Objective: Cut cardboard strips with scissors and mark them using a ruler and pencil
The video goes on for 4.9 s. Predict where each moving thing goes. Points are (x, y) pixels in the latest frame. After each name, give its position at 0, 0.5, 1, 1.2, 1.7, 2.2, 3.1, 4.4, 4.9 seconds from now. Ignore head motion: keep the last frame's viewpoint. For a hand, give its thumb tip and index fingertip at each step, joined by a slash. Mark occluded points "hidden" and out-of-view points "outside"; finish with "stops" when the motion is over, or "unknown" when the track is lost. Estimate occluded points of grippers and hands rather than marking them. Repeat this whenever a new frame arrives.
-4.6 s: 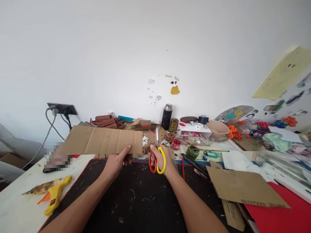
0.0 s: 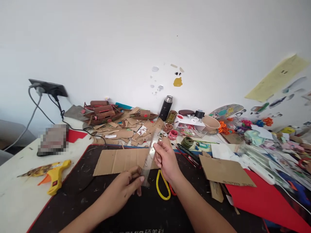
clear plastic ruler: (151, 157) (131, 153) (130, 155) (124, 155) (124, 153) (123, 156) (122, 154) stops
left hand: (147, 175)/(144, 184) (106, 156)/(109, 157) (124, 168)/(127, 159) (129, 171)/(131, 159) (125, 172)/(126, 155) (124, 173)/(126, 159) (123, 174)/(124, 155) (127, 170)/(123, 154) (126, 171)/(123, 154)
right hand: (154, 143)/(156, 147) (158, 147)/(159, 151) (142, 154)/(141, 157) (138, 151)/(137, 153) (136, 155)/(135, 155) (137, 156)/(136, 155) (138, 155)/(136, 153) stops

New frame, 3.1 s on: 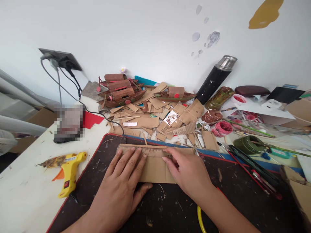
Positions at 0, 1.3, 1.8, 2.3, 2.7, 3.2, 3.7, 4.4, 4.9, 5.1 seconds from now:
right hand: (166, 157)/(163, 151) (168, 155)/(164, 152) (168, 155)/(164, 153) (168, 158)/(164, 156) (168, 164)/(163, 160) (175, 160)/(172, 154) (178, 159)/(176, 152) (178, 160)/(179, 160) (178, 158)/(176, 149) (177, 159)/(174, 149)

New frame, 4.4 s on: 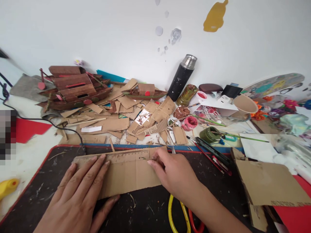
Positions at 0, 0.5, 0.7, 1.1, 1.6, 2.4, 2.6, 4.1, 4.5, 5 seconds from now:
red pencil: (206, 155) (206, 155) (206, 155) (206, 155) (201, 154) (194, 152) (191, 150) (214, 202) (200, 192) (179, 143)
right hand: (151, 161)/(152, 161) (150, 159)/(149, 150) (150, 161)/(147, 151) (156, 151)/(151, 149) (189, 151)/(185, 149) (205, 155)/(205, 154) (203, 155)/(203, 156) (199, 180)/(189, 178) (190, 184)/(188, 174) (165, 134)/(162, 147)

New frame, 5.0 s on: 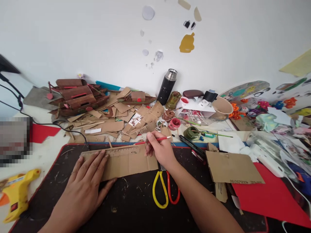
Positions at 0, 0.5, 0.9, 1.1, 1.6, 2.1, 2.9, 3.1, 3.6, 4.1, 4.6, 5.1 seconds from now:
clear plastic ruler: (112, 153) (111, 152) (111, 152) (111, 152) (111, 153) (111, 152) (111, 152) (111, 152) (111, 152) (111, 153) (111, 155) (129, 155)
red pencil: (158, 139) (152, 137) (155, 139) (155, 139) (153, 139) (154, 139) (153, 138) (153, 138) (154, 138) (155, 138) (158, 140) (160, 141)
left hand: (115, 180)/(109, 152) (114, 180)/(109, 152) (114, 181)/(109, 152) (114, 181)/(109, 152) (114, 180)/(108, 152) (113, 181)/(109, 152) (113, 180)/(109, 152) (113, 180)/(109, 152) (113, 179)/(109, 152) (113, 179)/(109, 152) (113, 185)/(108, 155) (134, 181)/(130, 157)

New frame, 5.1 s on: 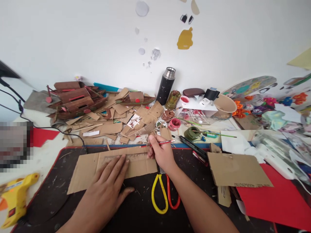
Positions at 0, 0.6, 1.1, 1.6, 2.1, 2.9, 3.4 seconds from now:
clear plastic ruler: (127, 158) (130, 160) (144, 155) (150, 153) (148, 153) stops
red pencil: (157, 144) (171, 151) (175, 147) (170, 146) (172, 145) stops
left hand: (132, 185)/(129, 160) (124, 180)/(127, 160) (149, 180)/(148, 156) (152, 180)/(151, 157) (141, 178)/(142, 158) (145, 179)/(144, 159) (144, 179)/(145, 155)
right hand: (149, 134)/(149, 145) (162, 142)/(160, 153) (169, 137)/(166, 149) (160, 138)/(158, 150) (163, 136)/(161, 147) stops

